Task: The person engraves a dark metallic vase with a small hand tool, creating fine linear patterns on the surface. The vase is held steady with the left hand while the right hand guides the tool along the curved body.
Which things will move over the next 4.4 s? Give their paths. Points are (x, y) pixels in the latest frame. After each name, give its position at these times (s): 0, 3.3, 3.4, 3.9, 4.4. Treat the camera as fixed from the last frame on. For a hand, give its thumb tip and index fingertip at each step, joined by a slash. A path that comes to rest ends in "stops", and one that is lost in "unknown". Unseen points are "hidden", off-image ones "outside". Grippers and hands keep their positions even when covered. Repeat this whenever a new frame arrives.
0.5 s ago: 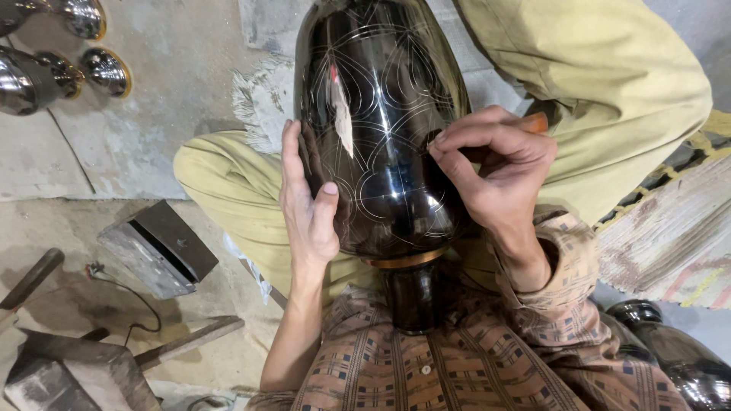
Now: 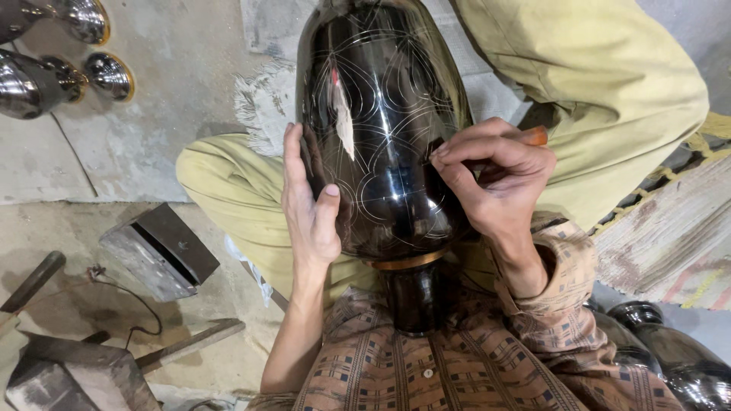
orange-handled engraving tool: (514, 140) hidden hidden (518, 160) (480, 192)
left hand: (334, 187)/(291, 126) outside outside (343, 257)/(344, 235) (330, 186)/(312, 136)

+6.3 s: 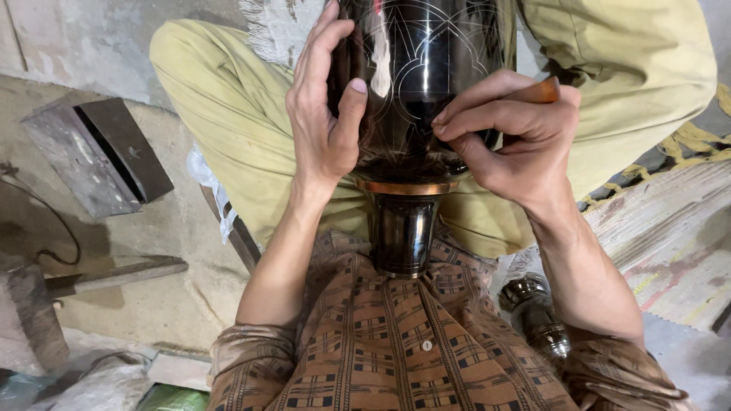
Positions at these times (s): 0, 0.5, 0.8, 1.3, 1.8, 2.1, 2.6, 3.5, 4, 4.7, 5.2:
large dark engraved metal vase: (413, 74) (417, 74) (417, 78) (420, 80) (423, 78) (429, 73) (431, 68) (428, 64) stops
orange-handled engraving tool: (523, 98) (523, 102) (524, 107) (532, 116) (540, 121) (551, 164) (550, 165) (549, 169) (543, 174) (535, 190) (534, 194)
left hand: (357, 80)/(343, 29) (359, 81)/(344, 28) (361, 81)/(347, 31) (360, 79)/(348, 34) (360, 82)/(351, 36) (363, 86)/(355, 36) (369, 89)/(357, 30) (366, 85)/(356, 24) stops
right hand: (457, 120)/(445, 130) (460, 127)/(447, 135) (463, 131)/(450, 140) (472, 140)/(458, 150) (484, 143)/(478, 152) (498, 147)/(504, 149) (491, 138)/(497, 142) (488, 140)/(495, 146) (486, 145)/(492, 152) (477, 156)/(483, 162) (475, 153)/(481, 163)

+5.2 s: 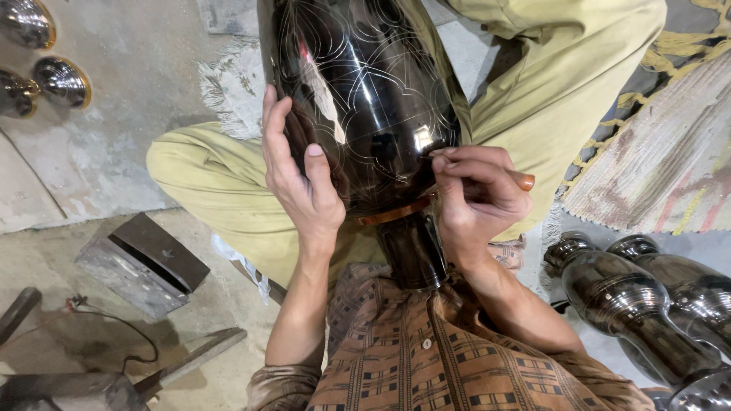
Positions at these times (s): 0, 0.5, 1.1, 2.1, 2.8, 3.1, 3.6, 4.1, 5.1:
large dark engraved metal vase: (362, 98) (362, 97) (363, 99) (366, 98) (366, 84) (366, 82) (357, 82) (338, 78) (334, 79)
orange-handled engraving tool: (507, 177) (500, 182) (499, 188) (502, 189) (500, 69) (503, 77) (481, 41) (466, 51) (461, 63)
left hand: (311, 145)/(286, 99) (310, 144)/(283, 97) (308, 143)/(285, 98) (314, 144)/(288, 98) (287, 136)/(269, 86) (280, 133)/(299, 93) (296, 146)/(266, 95) (295, 147)/(253, 96) (295, 145)/(252, 93)
right hand: (437, 160)/(446, 167) (433, 165)/(442, 176) (431, 169)/(441, 179) (438, 178)/(442, 186) (468, 70)/(472, 91) (464, 92)/(468, 64) (419, 65)/(433, 9) (389, 65)/(391, 47) (385, 75)/(383, 66)

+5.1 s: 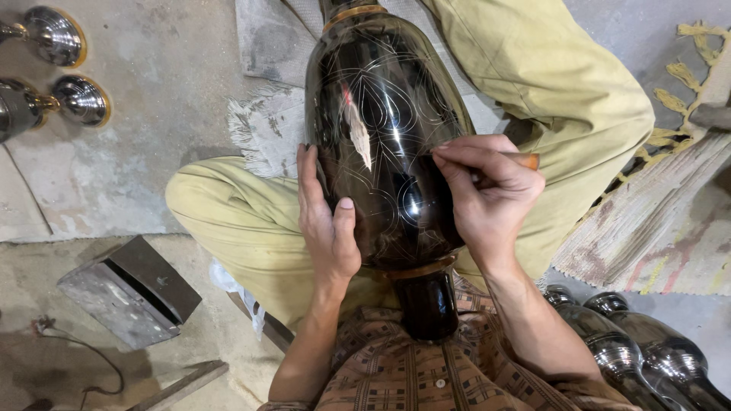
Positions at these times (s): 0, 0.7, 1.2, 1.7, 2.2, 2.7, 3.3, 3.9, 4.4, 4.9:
large dark engraved metal vase: (388, 148) (386, 148) (387, 148) (387, 150) (387, 153) (390, 154) (404, 155) (411, 147) stops
orange-handled engraving tool: (511, 160) (506, 162) (502, 164) (501, 162) (502, 161) (502, 161) (514, 138) (490, 88) stops
left hand: (346, 201)/(308, 148) (344, 200)/(306, 149) (346, 201)/(306, 148) (347, 201)/(307, 149) (344, 201)/(307, 149) (346, 203)/(307, 150) (354, 204)/(317, 150) (370, 201)/(325, 151) stops
right hand: (439, 155)/(444, 151) (435, 158)/(438, 156) (433, 163)/(435, 161) (432, 164)/(435, 164) (432, 167)/(434, 168) (436, 173)/(436, 175) (456, 154)/(457, 158) (443, 137)/(447, 130) (439, 138)/(443, 135) (442, 139)/(445, 138)

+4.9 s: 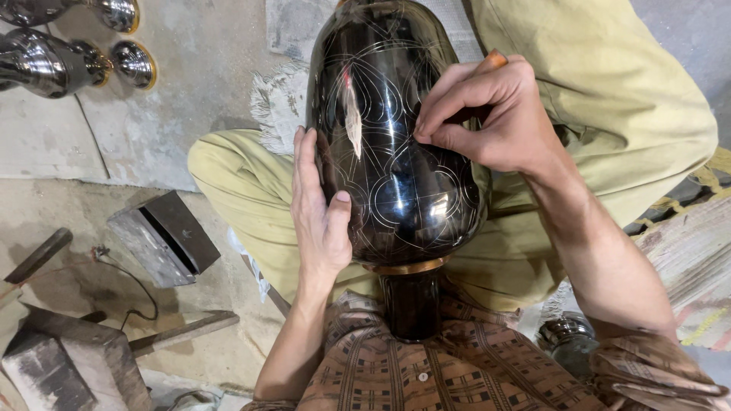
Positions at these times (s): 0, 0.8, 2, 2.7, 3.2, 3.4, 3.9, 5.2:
large dark engraved metal vase: (396, 140) (396, 142) (398, 139) (398, 138) (399, 138) (398, 138) (396, 143) (382, 154)
orange-handled engraving tool: (480, 74) (493, 81) (521, 114) (534, 128) (536, 141) (534, 145) (510, 222) (487, 213)
right hand: (426, 131)/(424, 130) (439, 135)/(437, 137) (459, 146)/(459, 144) (462, 152)/(466, 149) (463, 158)/(468, 156) (464, 163)/(469, 161) (442, 218)/(446, 221) (422, 217)/(418, 225)

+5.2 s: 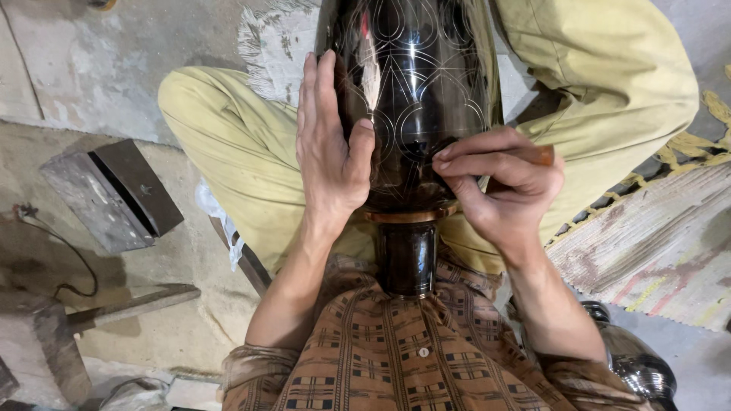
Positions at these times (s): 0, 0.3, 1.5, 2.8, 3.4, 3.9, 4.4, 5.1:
large dark engraved metal vase: (407, 97) (408, 99) (422, 119) (422, 111) (425, 99) stops
orange-handled engraving tool: (521, 156) (521, 149) (524, 150) (558, 175) (548, 183) (549, 183) (549, 184) (545, 197)
left hand: (362, 122)/(322, 62) (361, 122)/(322, 63) (361, 132)/(331, 68) (363, 131)/(337, 65) (370, 129)/(341, 58) stops
right hand: (449, 162)/(447, 168) (451, 160)/(448, 167) (466, 170)/(457, 177) (497, 160)/(504, 163) (485, 164)/(495, 163) (487, 163)/(495, 164) (487, 162)/(495, 165) (485, 172)/(493, 176)

